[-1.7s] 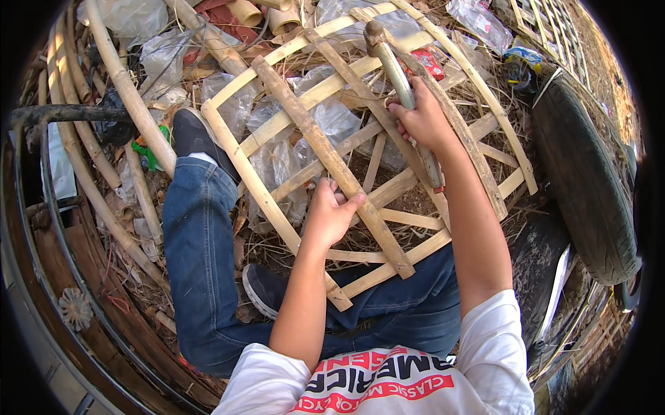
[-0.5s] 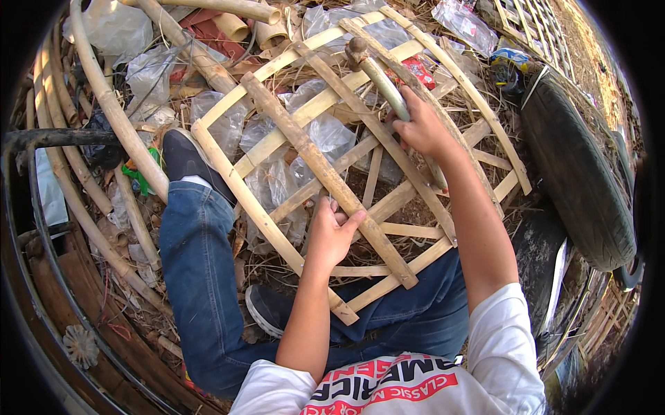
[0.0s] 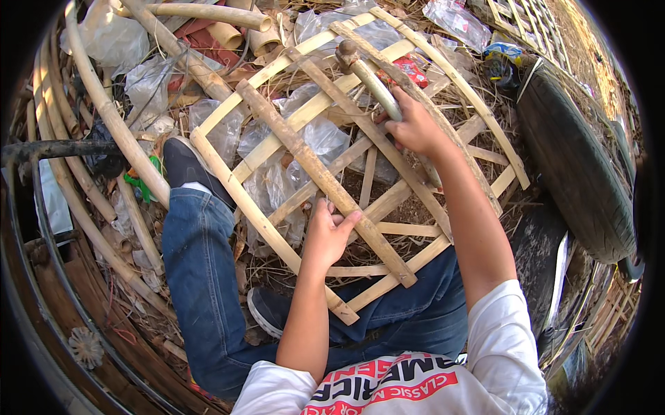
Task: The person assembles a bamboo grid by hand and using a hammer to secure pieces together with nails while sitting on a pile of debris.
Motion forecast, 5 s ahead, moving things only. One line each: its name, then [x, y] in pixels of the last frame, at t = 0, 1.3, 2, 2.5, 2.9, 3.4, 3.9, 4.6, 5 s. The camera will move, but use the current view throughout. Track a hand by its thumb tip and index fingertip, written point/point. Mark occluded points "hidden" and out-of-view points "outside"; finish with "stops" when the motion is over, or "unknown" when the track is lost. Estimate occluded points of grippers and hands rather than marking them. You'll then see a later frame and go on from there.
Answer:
hammer with pale handle: [394, 111] [391, 111] [388, 112] [379, 116] [379, 117] [377, 114] [377, 110] stops
left hand: [356, 213]/[340, 196] [356, 212]/[338, 200] [343, 198]/[330, 206] [352, 175]/[339, 178] [372, 180]/[363, 176] stops
right hand: [389, 125]/[386, 97] [390, 124]/[388, 94] [372, 131]/[385, 101] [371, 131]/[381, 106] [371, 131]/[381, 106] [371, 130]/[381, 105] [371, 129]/[383, 105] [374, 126]/[381, 102] [375, 125]/[379, 96]

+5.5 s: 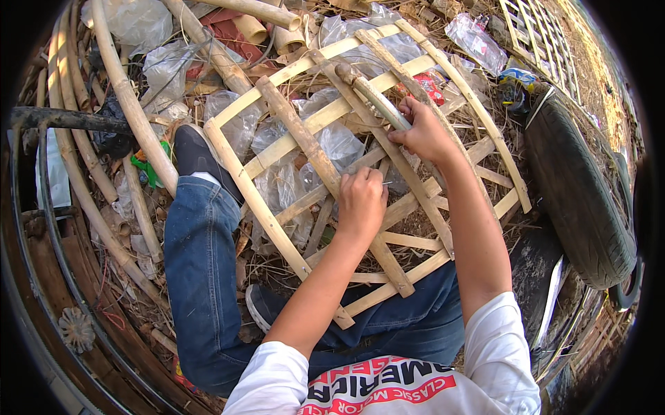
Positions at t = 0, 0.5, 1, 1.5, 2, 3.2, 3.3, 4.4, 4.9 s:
left hand: [383, 188]/[376, 183] [383, 189]/[376, 184] [380, 190]/[374, 187] [387, 193]/[378, 191] [363, 226]/[354, 228] [366, 236]/[339, 242] [366, 237]/[339, 242] [364, 245]/[356, 240] [365, 246]/[350, 241]

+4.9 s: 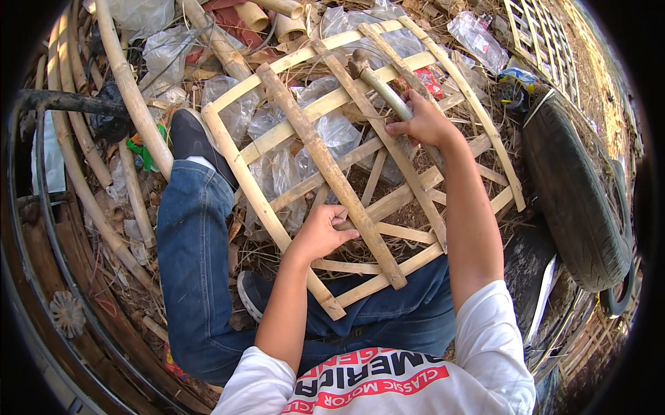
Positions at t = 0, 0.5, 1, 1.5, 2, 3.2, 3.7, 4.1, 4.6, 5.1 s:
small metal nail: hidden hidden hidden hidden [385, 139] [377, 173] hidden hidden hidden hidden
left hand: [359, 234]/[345, 229] [357, 234]/[337, 228] [358, 235]/[333, 226] [351, 190]/[344, 187] [376, 143]/[381, 137] [382, 175]/[368, 171] [383, 170]/[374, 173] stops
right hand: [387, 129]/[401, 103] [385, 131]/[401, 102] [384, 131]/[399, 103] [383, 127]/[397, 97] [390, 124]/[395, 97] [396, 124]/[407, 97] [395, 123]/[400, 95] [399, 116]/[407, 89] [393, 122]/[394, 93] [393, 121]/[394, 93]

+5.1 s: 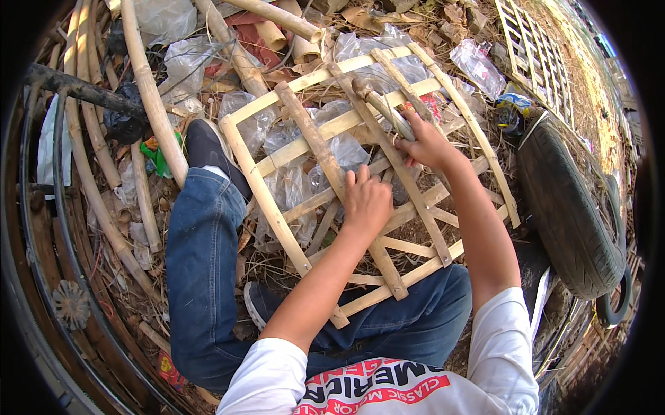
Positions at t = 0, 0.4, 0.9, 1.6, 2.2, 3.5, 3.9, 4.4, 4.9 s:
small metal nail: hidden hidden hidden hidden hidden [342, 238] [395, 154] stops
left hand: [387, 190]/[381, 193] [390, 190]/[379, 191] [364, 239]/[354, 237] [367, 244]/[352, 245] [359, 255]/[360, 244] [348, 238]/[342, 234] [389, 158]/[395, 153] [394, 155]/[391, 146] [394, 159]/[391, 152]

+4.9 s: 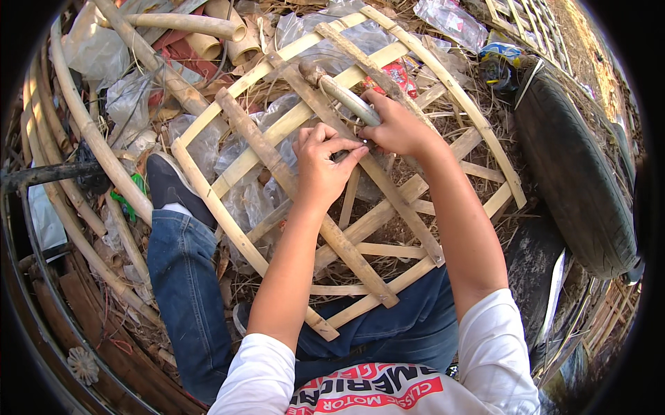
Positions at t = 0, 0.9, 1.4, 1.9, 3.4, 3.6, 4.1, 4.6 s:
hammer with pale handle: [367, 115] [381, 106] [385, 113] [373, 121] [410, 191] [412, 190] [405, 191] [405, 188]
right hand: [362, 131]/[363, 102] [362, 123]/[369, 89] [363, 132]/[382, 92] [358, 139]/[370, 112] [405, 209]/[407, 194] stops

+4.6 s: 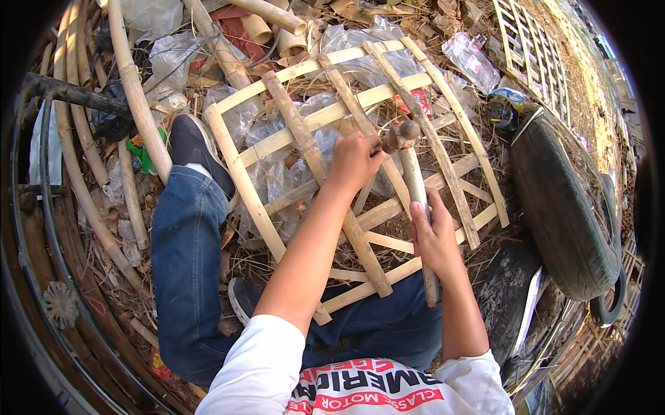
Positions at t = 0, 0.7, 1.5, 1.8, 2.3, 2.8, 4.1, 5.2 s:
hammer with pale handle: [417, 190] [419, 195] [432, 199] [428, 195] [422, 195] [421, 196] [431, 191] [425, 199]
left hand: [387, 155]/[377, 152] [387, 158]/[376, 155] [386, 167]/[381, 139] [388, 155]/[379, 149] [387, 154]/[379, 152] [385, 155]/[381, 151] [390, 156]/[380, 157] [384, 155]/[377, 147]
right hand: [416, 205]/[416, 197] [416, 207]/[415, 199] [428, 214]/[427, 204] [424, 209]/[423, 200] [419, 207]/[419, 199] [420, 206]/[418, 198] [428, 200]/[422, 191] [422, 210]/[421, 202]

